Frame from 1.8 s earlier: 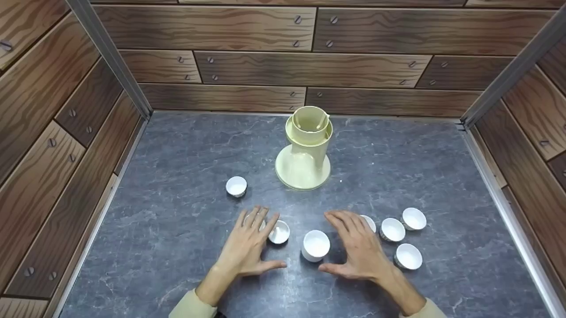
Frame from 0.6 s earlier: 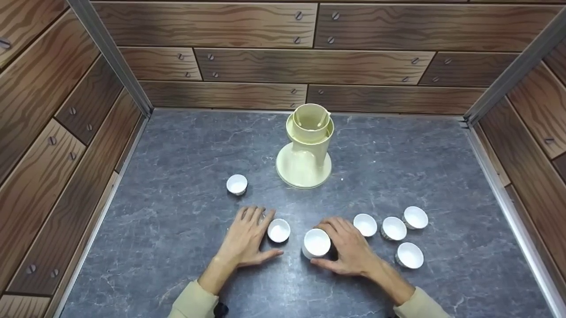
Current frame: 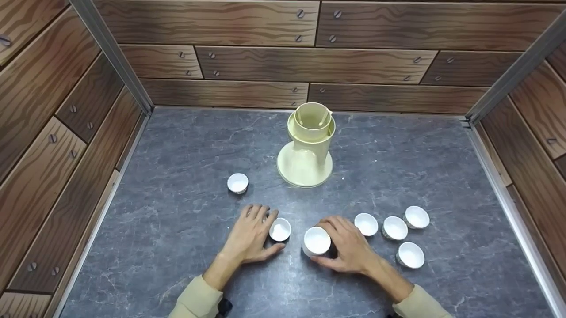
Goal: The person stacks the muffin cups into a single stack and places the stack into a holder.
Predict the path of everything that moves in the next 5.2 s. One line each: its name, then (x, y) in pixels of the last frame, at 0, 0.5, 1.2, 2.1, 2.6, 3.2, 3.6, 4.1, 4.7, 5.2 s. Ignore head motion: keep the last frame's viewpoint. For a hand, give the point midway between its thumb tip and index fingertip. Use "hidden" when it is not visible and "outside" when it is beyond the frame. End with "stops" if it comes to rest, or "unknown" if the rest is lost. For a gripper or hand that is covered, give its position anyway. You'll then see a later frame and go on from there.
small white muffin cup: (280, 231) (280, 230) (280, 230) (284, 231) (286, 232) (289, 233) (293, 232) (304, 234) (310, 234) (314, 234)
left hand: (289, 230) (289, 231) (288, 232) (292, 233) (294, 234) (298, 235) (303, 235) (314, 236) (320, 236) (324, 236)

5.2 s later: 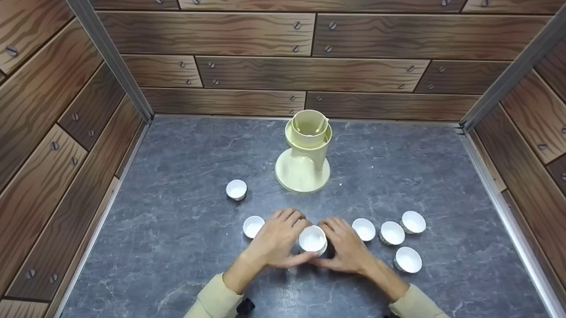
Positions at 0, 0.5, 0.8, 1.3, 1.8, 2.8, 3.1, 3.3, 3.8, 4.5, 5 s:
left hand: (322, 241) (322, 242) (322, 243) (323, 244) (322, 244) (322, 244) (321, 244) (317, 244) (305, 242) (285, 235) (274, 232)

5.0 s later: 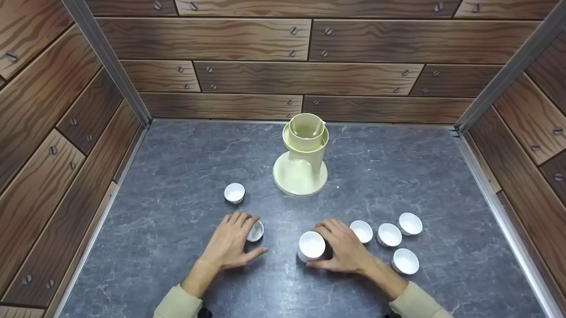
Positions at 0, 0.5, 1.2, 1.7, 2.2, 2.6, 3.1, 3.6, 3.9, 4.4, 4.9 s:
small white muffin cup: (255, 231) (256, 230) (255, 230) (256, 229) (256, 230) (257, 231) (260, 231) (263, 232) (267, 232) (275, 234) (283, 236)
left hand: (272, 235) (268, 234) (267, 229) (267, 230) (266, 232) (267, 232) (269, 232) (273, 233) (277, 234) (286, 236) (294, 237)

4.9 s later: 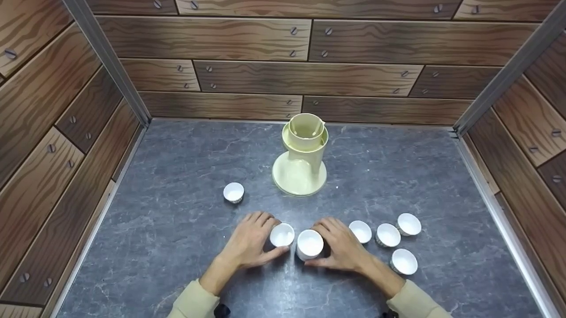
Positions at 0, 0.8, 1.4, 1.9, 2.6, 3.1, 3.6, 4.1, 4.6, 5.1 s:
small white muffin cup: (282, 236) (287, 236) (295, 238) (304, 241) (309, 241) stops
left hand: (293, 237) (298, 238) (306, 240) (314, 242) (319, 243) stops

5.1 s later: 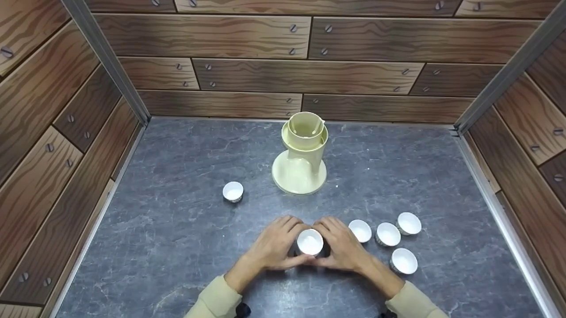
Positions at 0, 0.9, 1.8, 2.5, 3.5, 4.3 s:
left hand: (320, 244) (304, 240) (271, 211) (251, 195) (243, 192) (244, 194)

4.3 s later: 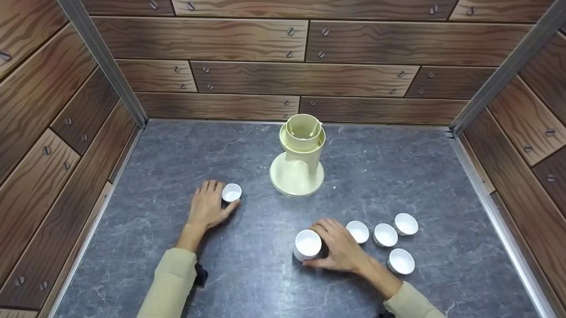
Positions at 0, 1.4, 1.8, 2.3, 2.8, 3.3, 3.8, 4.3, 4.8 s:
small white muffin cup: (231, 193) (241, 202) (247, 205) (258, 210) (266, 215) (273, 218) (281, 222) (288, 226) (294, 230)
left hand: (242, 196) (252, 204) (258, 207) (267, 212) (275, 216) (283, 220) (291, 224) (298, 228) (304, 232)

